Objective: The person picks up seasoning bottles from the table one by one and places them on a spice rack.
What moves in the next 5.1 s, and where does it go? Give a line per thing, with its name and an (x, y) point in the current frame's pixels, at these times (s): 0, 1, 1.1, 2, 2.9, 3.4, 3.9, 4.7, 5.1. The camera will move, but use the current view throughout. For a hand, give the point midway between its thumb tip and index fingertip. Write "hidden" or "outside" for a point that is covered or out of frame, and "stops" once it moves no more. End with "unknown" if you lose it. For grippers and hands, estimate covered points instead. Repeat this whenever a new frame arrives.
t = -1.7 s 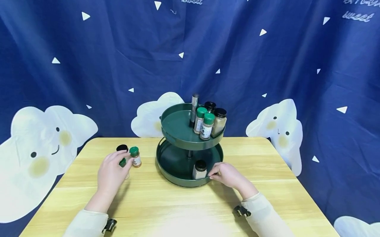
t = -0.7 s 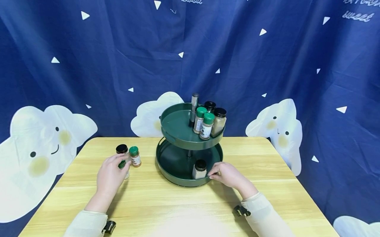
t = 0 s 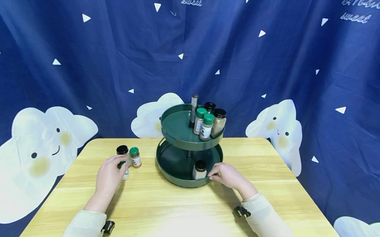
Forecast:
green-capped seasoning bottle with white label: (124, 170) (125, 172) (125, 172) (128, 172) (136, 171) (140, 171) (147, 169) (161, 165) (167, 165)
left hand: (124, 162) (125, 163) (125, 163) (129, 162) (136, 161) (141, 161) (148, 160) (163, 155) (169, 156)

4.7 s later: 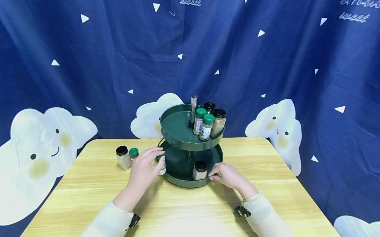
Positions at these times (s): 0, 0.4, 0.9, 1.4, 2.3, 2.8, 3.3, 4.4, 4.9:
green-capped seasoning bottle with white label: (161, 165) (167, 166) (173, 166) (180, 170) (188, 174) (190, 174) (189, 175) hidden (190, 174)
left hand: (163, 156) (169, 156) (177, 157) (184, 162) (192, 167) (194, 170) (193, 171) unknown

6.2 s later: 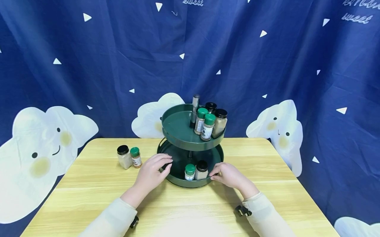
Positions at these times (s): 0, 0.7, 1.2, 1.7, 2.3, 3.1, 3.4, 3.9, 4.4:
left hand: (170, 164) (161, 158) (153, 154) (146, 151) (141, 150) (139, 150) stops

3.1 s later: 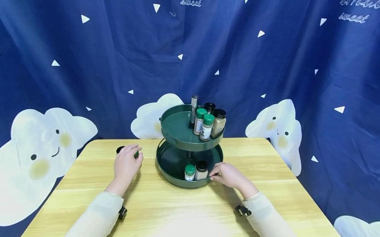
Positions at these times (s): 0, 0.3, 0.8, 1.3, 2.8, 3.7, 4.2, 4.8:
green-capped bottle of reddish seasoning: (136, 157) (136, 158) (136, 158) (137, 160) (140, 164) (144, 165) (148, 165) (153, 164)
left hand: (138, 151) (138, 151) (138, 152) (137, 152) (140, 155) (145, 155) (149, 154) (156, 154)

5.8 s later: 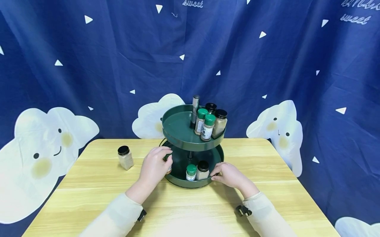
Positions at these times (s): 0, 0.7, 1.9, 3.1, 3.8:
green-capped bottle of reddish seasoning: (167, 165) (175, 167) (180, 172) stops
left hand: (170, 155) (179, 158) (184, 166) (182, 172) (182, 171)

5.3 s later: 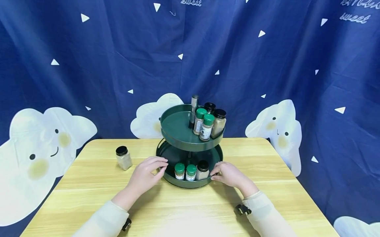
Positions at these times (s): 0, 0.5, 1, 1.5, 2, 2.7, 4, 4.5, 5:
left hand: (165, 167) (158, 163) (150, 159) (141, 154) (133, 150) (126, 149) stops

